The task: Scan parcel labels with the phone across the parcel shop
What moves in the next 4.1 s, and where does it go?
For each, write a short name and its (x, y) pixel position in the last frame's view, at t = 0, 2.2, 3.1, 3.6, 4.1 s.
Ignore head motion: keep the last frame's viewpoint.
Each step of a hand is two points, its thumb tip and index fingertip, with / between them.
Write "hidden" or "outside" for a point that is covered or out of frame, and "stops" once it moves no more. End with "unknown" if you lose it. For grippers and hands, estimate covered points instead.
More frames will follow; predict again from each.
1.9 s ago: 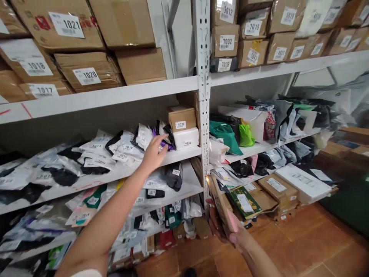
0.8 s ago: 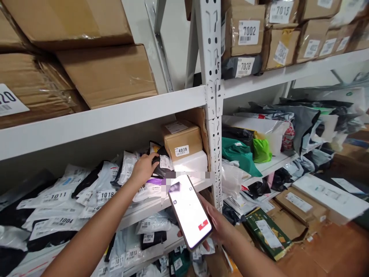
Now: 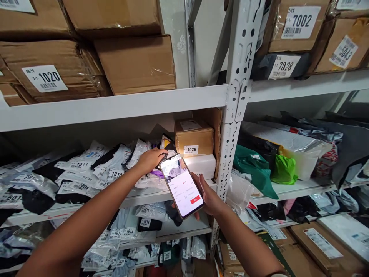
smartphone: (182, 185) outside outside outside (195, 265)
grey mailer bag labelled 1025: hidden (193, 239) (187, 243) (191, 248) (193, 246)
left hand: (164, 155)/(167, 153) outside/(199, 274) (189, 252)/(189, 243) (195, 257)/(196, 257) (191, 250)/(194, 255)
right hand: (199, 173)/(179, 173) outside outside/(201, 272) outside/(206, 274) (199, 265)/(196, 259)

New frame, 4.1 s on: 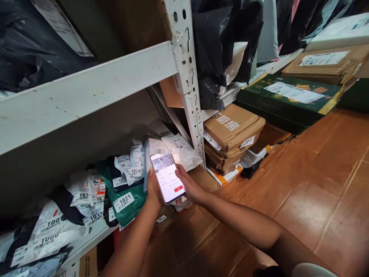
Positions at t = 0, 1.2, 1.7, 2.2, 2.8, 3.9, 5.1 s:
smartphone: (167, 177) (175, 178) (186, 189) (200, 184) (200, 178) (190, 169) (223, 175)
grey mailer bag labelled 1025: (153, 152) hidden (160, 159) stops
white mailer bag: (182, 151) (182, 151) (182, 151) (179, 151) (174, 151) (172, 147) (179, 150)
right hand: (174, 171)/(169, 169) (181, 191)/(177, 169) (194, 209)/(186, 180) (214, 202)/(200, 172) (211, 167)/(196, 166) (203, 156)/(187, 160) (243, 193)/(219, 159)

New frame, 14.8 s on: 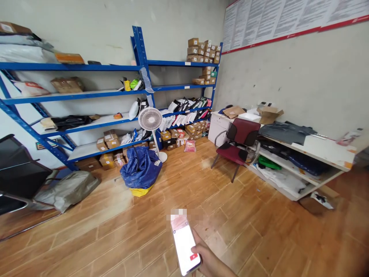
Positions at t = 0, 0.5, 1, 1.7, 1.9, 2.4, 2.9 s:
smartphone: (184, 243) (219, 226) (201, 169) (191, 136) (192, 134) (198, 125) (200, 118)
right hand: (191, 254)/(182, 229) (224, 229)/(219, 215) (201, 168)/(203, 166) (193, 138)/(194, 134) (194, 135)/(194, 132) (199, 125)/(199, 122) (201, 119)/(201, 116)

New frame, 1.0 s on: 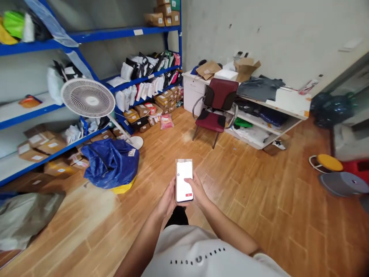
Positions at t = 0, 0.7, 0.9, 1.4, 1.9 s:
smartphone: (184, 181) (159, 124) (160, 120) (166, 100) (168, 87)
left hand: (173, 181)/(178, 174) (151, 121)/(161, 124) (153, 116)/(162, 119) (163, 100)/(165, 102) (166, 88)/(166, 90)
right hand: (184, 180)/(186, 174) (163, 127)/(163, 120) (164, 122)/(163, 115) (167, 100)/(167, 95) (169, 88)/(168, 83)

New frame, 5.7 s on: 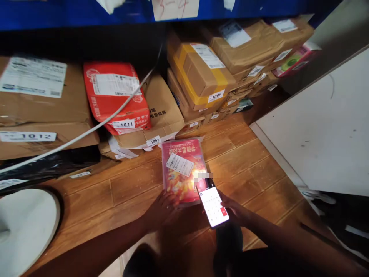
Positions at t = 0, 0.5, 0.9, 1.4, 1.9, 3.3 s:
smartphone: (212, 202) (200, 200) (182, 191) (174, 185) (176, 185) (181, 188)
red packet in clear plastic wrap: (184, 171) (180, 174) (174, 174) stops
left hand: (175, 213)/(181, 202) (152, 199)/(161, 198) (145, 196)/(153, 195) stops
right hand: (220, 204)/(208, 190) (211, 205)/(197, 190) (190, 187)/(182, 181) (182, 178)/(174, 173) (182, 185)/(175, 174) (188, 204)/(180, 177)

